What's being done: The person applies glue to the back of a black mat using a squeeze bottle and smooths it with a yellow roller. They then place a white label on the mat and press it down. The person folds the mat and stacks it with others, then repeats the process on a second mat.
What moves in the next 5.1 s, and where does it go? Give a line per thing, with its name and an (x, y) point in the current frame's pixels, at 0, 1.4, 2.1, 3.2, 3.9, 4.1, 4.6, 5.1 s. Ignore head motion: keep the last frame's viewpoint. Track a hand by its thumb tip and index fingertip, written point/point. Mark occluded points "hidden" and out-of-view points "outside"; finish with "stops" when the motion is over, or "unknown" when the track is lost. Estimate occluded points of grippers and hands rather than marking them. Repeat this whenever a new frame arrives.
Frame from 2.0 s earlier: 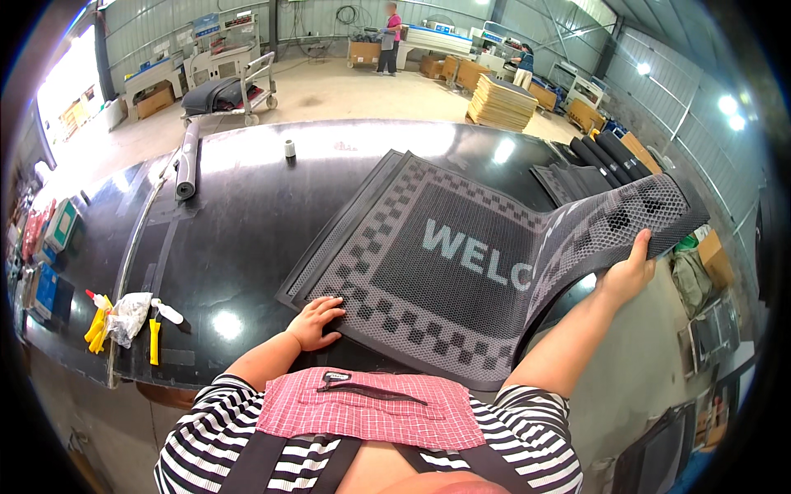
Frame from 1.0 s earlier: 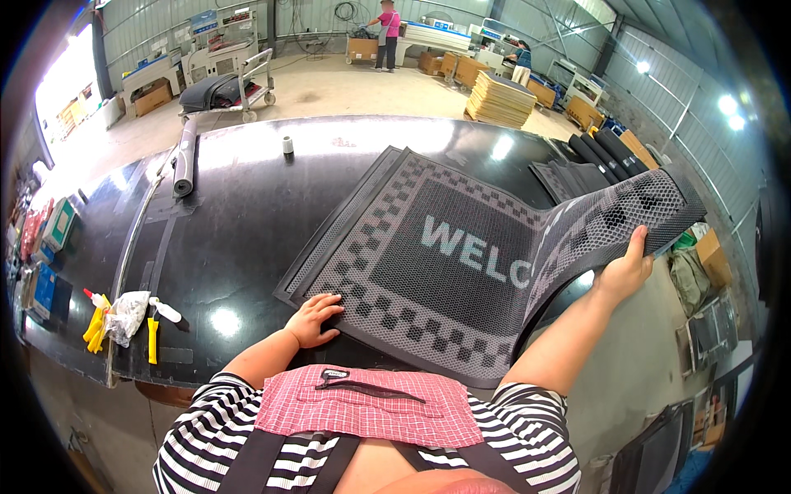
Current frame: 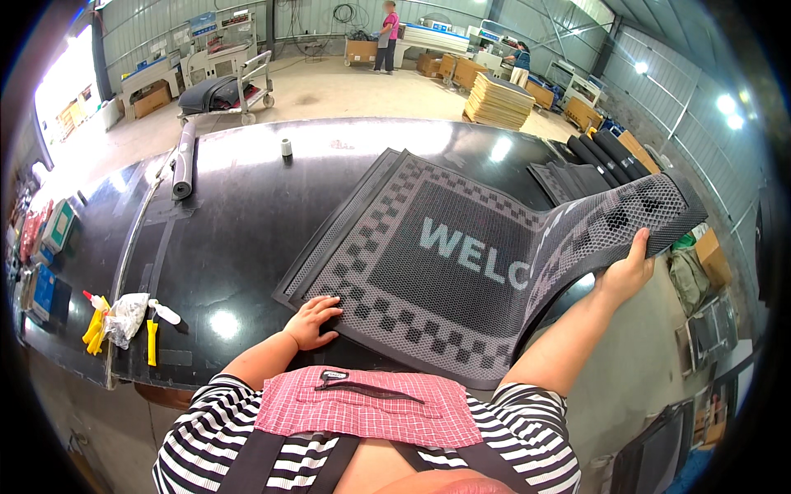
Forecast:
stack of black and gray welcome mats: (473, 257) (473, 256) (472, 255) (461, 255) (429, 258) (429, 260) (425, 262) (439, 271)
right hand: (646, 230)/(642, 219) (642, 226)/(637, 217) (636, 222)/(630, 214) (564, 202)/(557, 202) (364, 301)/(367, 299) (366, 307)/(368, 304) (413, 331)/(424, 314) (510, 340)/(512, 342)

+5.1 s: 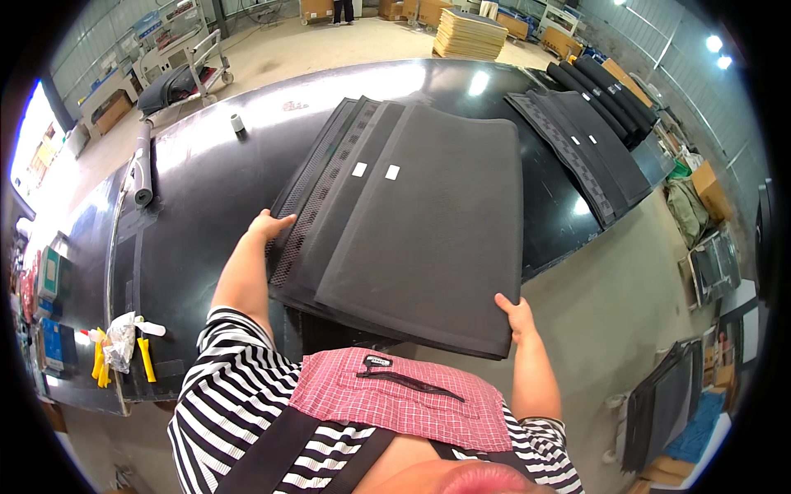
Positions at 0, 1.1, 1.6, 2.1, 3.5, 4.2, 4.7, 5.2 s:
stack of black and gray welcome mats: (414, 222) (475, 210) (579, 151) (608, 162) hidden hidden hidden hidden
left hand: (293, 220)/(266, 212) (368, 212)/(364, 202) (553, 136)/(537, 126) (566, 186)/(552, 173) (278, 480)/(264, 474) outside outside outside
right hand: (499, 293)/(503, 292) (567, 229)/(565, 228) (669, 159)/(673, 157) (610, 242)/(606, 230) (290, 404)/(280, 399) (168, 461)/(167, 459) (126, 435)/(129, 431) (94, 438)/(96, 438)

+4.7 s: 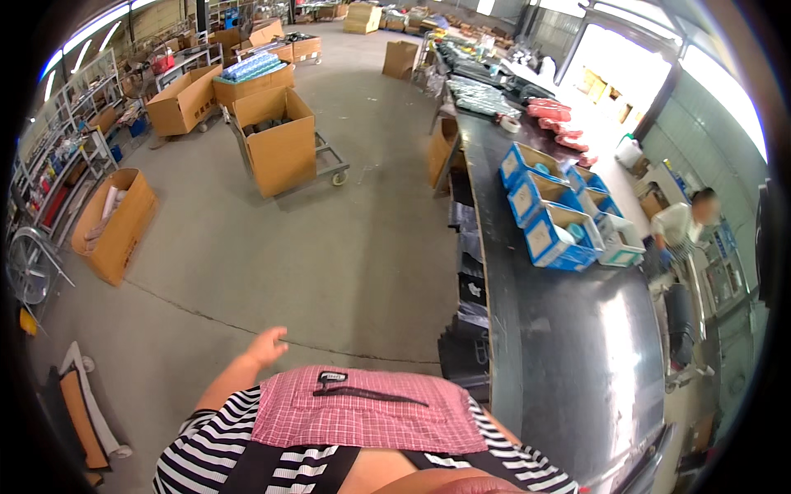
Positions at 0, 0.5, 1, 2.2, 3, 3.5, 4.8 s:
light blue plastic sleeve: hidden hidden hidden (447, 162) (447, 162) (447, 162) (406, 128)
left hand: (285, 348)/(282, 333) (267, 287)/(261, 285) (338, 138)/(339, 134) (327, 127)/(326, 129) (339, 114)/(337, 116) (335, 98)/(334, 97) (371, 96)/(376, 96)
right hand: (421, 398)/(421, 389) (407, 235)/(405, 233) (426, 218)/(427, 222) (410, 151)/(410, 156) (439, 142)/(439, 145) (439, 143)/(437, 148) (403, 104)/(404, 103)

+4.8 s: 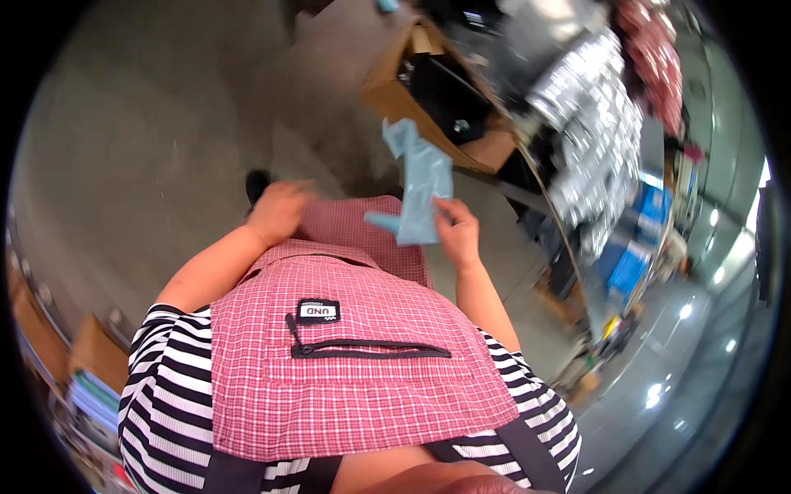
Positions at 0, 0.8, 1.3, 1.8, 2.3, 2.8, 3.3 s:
light blue plastic sleeve: (420, 183) (477, 310) (492, 362) (497, 391) (540, 379) (542, 394) (568, 370)
left hand: (303, 215)/(313, 201) (520, 341)/(525, 327) (537, 365)/(540, 357) (537, 392)/(540, 389) (566, 376)/(568, 373) (567, 388)/(568, 387) (584, 370)/(587, 368)
right hand: (435, 218)/(430, 203) (482, 382)/(480, 380) (474, 414)/(470, 420) (461, 430)/(458, 431) (535, 418)/(535, 420) (524, 427)/(524, 429) (570, 399)/(568, 402)

